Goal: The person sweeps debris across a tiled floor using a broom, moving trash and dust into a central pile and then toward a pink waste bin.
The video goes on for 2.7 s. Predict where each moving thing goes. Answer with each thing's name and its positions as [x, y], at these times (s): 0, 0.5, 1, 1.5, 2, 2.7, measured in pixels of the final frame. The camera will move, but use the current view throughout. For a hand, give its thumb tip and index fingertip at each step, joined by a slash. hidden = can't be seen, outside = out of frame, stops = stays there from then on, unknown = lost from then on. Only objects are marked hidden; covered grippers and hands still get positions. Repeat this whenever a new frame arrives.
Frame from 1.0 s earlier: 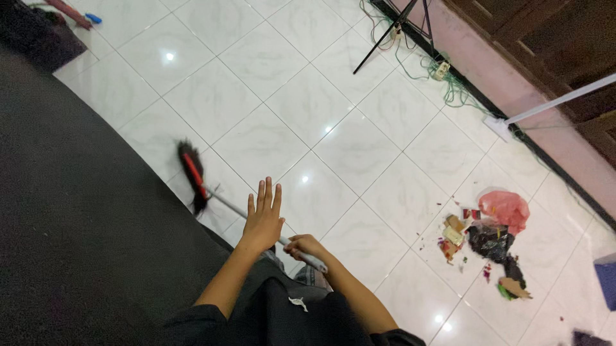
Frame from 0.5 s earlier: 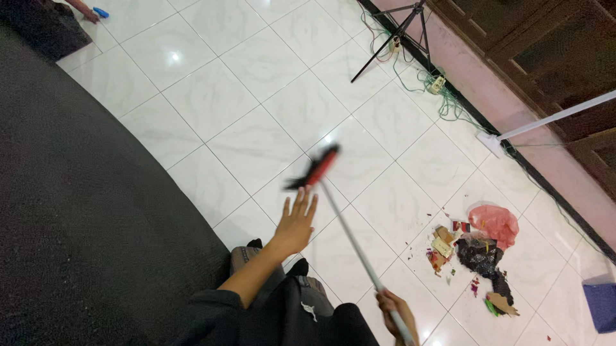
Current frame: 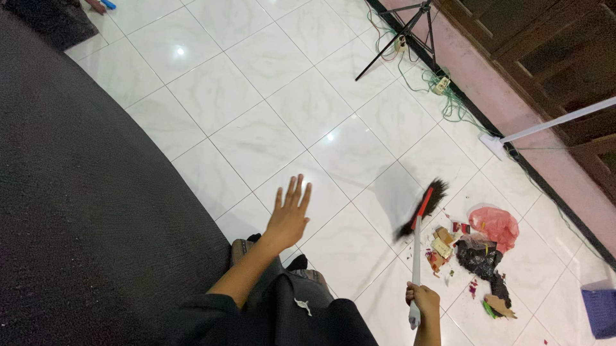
red and black broom with gray handle: [417, 248] [330, 198] [209, 162] [249, 106] [366, 192] [415, 233]
left hand: [308, 219]/[308, 183] [294, 215]/[288, 179] [254, 148]/[242, 113] [269, 123]/[266, 87] [309, 175]/[315, 140] [339, 205]/[349, 170]
right hand: [405, 278]/[409, 284] [363, 253]/[358, 250] [272, 190]/[269, 192] [299, 150]/[301, 155] [382, 231]/[376, 235] [414, 274]/[405, 273]

